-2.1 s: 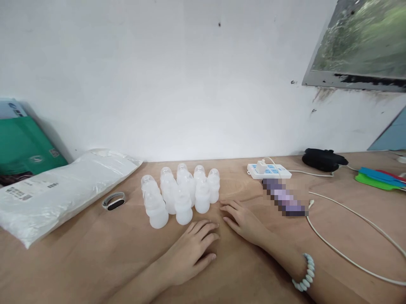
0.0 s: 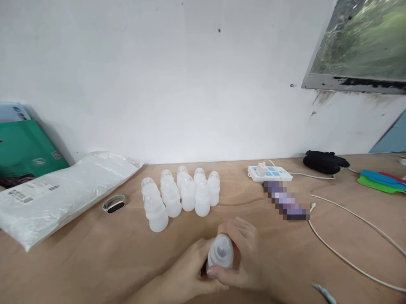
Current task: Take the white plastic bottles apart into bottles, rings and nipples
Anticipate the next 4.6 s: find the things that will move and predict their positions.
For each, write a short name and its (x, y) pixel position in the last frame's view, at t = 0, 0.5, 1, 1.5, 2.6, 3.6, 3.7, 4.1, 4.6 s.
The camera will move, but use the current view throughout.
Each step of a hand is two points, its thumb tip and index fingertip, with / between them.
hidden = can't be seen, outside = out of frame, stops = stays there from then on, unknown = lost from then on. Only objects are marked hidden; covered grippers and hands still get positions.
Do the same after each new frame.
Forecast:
white plastic bottle: (214, 263) (216, 268) (212, 253) (204, 253) (210, 259) (207, 258) (208, 259) (199, 249) (200, 247)
clear bottle cap: (223, 249) (230, 254) (235, 226) (230, 223) (231, 225) (230, 225) (230, 225) (225, 219) (245, 194)
translucent screw ring: (220, 255) (225, 260) (228, 233) (223, 230) (227, 231) (226, 230) (226, 230) (219, 225) (217, 223)
left hand: (228, 284)/(226, 262) (231, 293)/(228, 271) (218, 274)/(217, 262) (208, 261)/(212, 262) (217, 259)/(217, 266) (215, 258)/(216, 268) (217, 258)/(216, 267) (203, 241)/(210, 260) (202, 239)/(210, 256)
right hand: (209, 276)/(218, 244) (215, 267)/(229, 257) (223, 230)/(232, 235) (223, 223)/(229, 229) (222, 214)/(236, 227) (224, 212)/(236, 226) (225, 211)/(237, 226) (227, 218)/(219, 216) (246, 191)/(242, 193)

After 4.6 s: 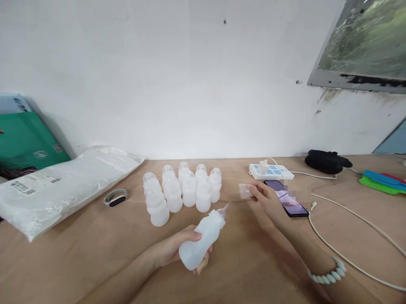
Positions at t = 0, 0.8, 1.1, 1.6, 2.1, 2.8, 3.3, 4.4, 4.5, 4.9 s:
white plastic bottle: (200, 241) (212, 245) (206, 247) (207, 250) (205, 244) (209, 238) (209, 233) (184, 207) stops
clear bottle cap: (246, 191) (242, 201) stops
translucent screw ring: (218, 219) (228, 229) (226, 232) (226, 231) (222, 222) (232, 202) (224, 219) (223, 220) (219, 223) (213, 227)
clear silicone nipple: (224, 210) (236, 227) (234, 230) (231, 222) (228, 214) (240, 201) (225, 218) (225, 217) (222, 221) (219, 225)
left hand: (203, 234)/(210, 251) (225, 265)/(226, 247) (214, 267)/(214, 253) (215, 264)/(214, 257) (214, 254)/(213, 246) (218, 261)/(219, 240) (214, 244)/(213, 221) (213, 236)/(207, 213) (212, 233)/(208, 215) (208, 224)/(209, 228)
right hand: (247, 188)/(243, 190) (217, 238)/(224, 232) (216, 237)/(222, 234) (221, 229)/(220, 226) (225, 235)/(219, 207) (232, 207)/(229, 195) (224, 224)/(220, 212) (226, 226)/(221, 214) (221, 233)/(218, 218) (214, 236)/(215, 230)

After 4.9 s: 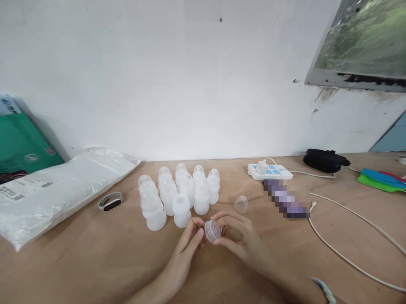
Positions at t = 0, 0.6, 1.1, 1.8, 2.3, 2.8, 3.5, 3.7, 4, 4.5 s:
translucent screw ring: (211, 231) (209, 241) (211, 249) (219, 243) (231, 224) (230, 224) (231, 230) stops
clear silicone nipple: (218, 229) (218, 241) (220, 247) (215, 245) (217, 260) (212, 265) stops
white plastic bottle: (155, 216) (155, 216) (155, 216) (155, 216) (155, 216) (155, 216) (152, 218) (160, 229) (189, 258) (194, 259)
clear bottle cap: (149, 198) (149, 198) (149, 198) (149, 198) (149, 198) (149, 198) (151, 203) (160, 216) (211, 243) (221, 244)
translucent screw ring: hidden hidden hidden hidden hidden hidden hidden hidden (202, 248) (211, 245)
left hand: (207, 228)/(208, 232) (217, 239)/(211, 249) (210, 249)/(210, 255) (210, 248)/(205, 257) (209, 261)/(206, 265) (199, 265)/(201, 270) (161, 214)/(150, 203) (170, 226)/(162, 213) (199, 262)/(204, 235) (205, 263)/(204, 243)
right hand: (213, 241)/(214, 234) (212, 254)/(211, 241) (212, 267)/(214, 244) (222, 244)/(218, 235) (232, 213)/(228, 224) (230, 227)/(228, 224) (229, 218)/(228, 222) (231, 221)/(226, 225) (209, 270)/(205, 235) (210, 262)/(212, 243)

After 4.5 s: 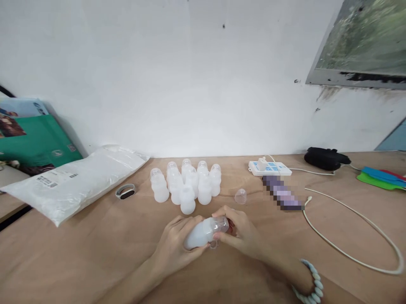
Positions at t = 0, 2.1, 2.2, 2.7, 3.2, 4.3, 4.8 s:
white plastic bottle: (198, 236) (187, 240) (187, 241) (199, 246) (188, 249) (183, 255) (167, 211)
clear bottle cap: (221, 225) (243, 195) stops
translucent screw ring: (213, 227) (203, 224) (204, 223) (212, 236) (206, 238) (209, 244) (218, 223)
clear silicone nipple: hidden (210, 216) (211, 216) (219, 234) hidden hidden (226, 222)
left hand: (207, 241)/(206, 225) (196, 246)/(203, 233) (198, 246)/(204, 233) (213, 263)/(210, 246) (205, 264)/(205, 252) (196, 272)/(202, 260) (176, 206)/(172, 200)
right hand: (211, 237)/(214, 225) (239, 196)/(241, 188) (235, 196)/(236, 185) (206, 243)/(211, 237) (210, 246)/(197, 240) (212, 250)/(202, 245) (219, 231)/(212, 215)

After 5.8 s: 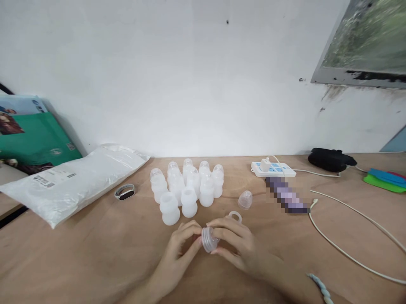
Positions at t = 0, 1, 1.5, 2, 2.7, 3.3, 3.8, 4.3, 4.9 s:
translucent screw ring: (208, 239) (209, 250) (220, 237) (234, 206) (232, 218) (234, 217) (236, 220) (238, 220) hidden
clear silicone nipple: (215, 237) (218, 249) (208, 247) (200, 233) (196, 233) (196, 233) (196, 233) hidden hidden
white plastic bottle: (159, 189) (159, 189) (159, 189) (159, 189) (159, 189) (159, 189) (142, 192) (191, 233) (200, 244)
clear bottle cap: (156, 174) (156, 174) (156, 174) (156, 174) (156, 174) (156, 174) (105, 182) (219, 222) (229, 233)
translucent screw ring: hidden hidden hidden hidden hidden hidden (115, 184) (210, 224) (217, 236)
left hand: (207, 236)/(211, 246) (217, 248)/(206, 257) (210, 246)/(204, 256) (193, 234)/(193, 243) (185, 227)/(191, 230) unknown
right hand: (213, 249)/(209, 240) (211, 269)/(205, 244) (226, 252)/(216, 228) (234, 210)/(231, 202) (231, 217)/(229, 218) (225, 219)/(228, 216) (228, 213)/(228, 215) (231, 221)/(222, 213) (218, 245)/(215, 228)

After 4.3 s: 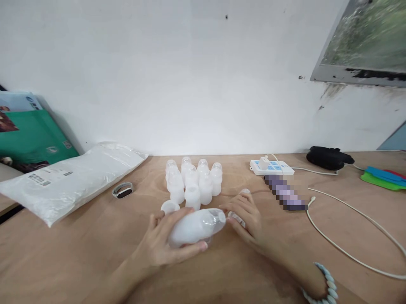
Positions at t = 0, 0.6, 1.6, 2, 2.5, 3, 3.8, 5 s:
white plastic bottle: (189, 231) (198, 241) (186, 242) (189, 242) (195, 245) (185, 250) (180, 251) (133, 187)
clear bottle cap: (217, 220) (227, 231) (252, 181) (246, 194) stops
translucent screw ring: (208, 222) (215, 233) (209, 227) (210, 227) (216, 232) (212, 237) (209, 241) (225, 210)
clear silicone nipple: hidden hidden (217, 222) (219, 222) (223, 228) (221, 232) (217, 240) (233, 209)
left hand: (186, 236)/(197, 224) (193, 243)/(210, 225) (193, 241)/(208, 228) (195, 244)/(209, 227) (202, 253)/(206, 226) (192, 246)/(201, 230) (186, 249)/(198, 241) (133, 186)/(138, 178)
right hand: (229, 218)/(220, 210) (216, 243)/(213, 225) (250, 189)/(248, 179) (246, 195)/(243, 183) (214, 239)/(211, 223) (217, 253)/(206, 233) (218, 243)/(209, 244) (225, 218)/(223, 202)

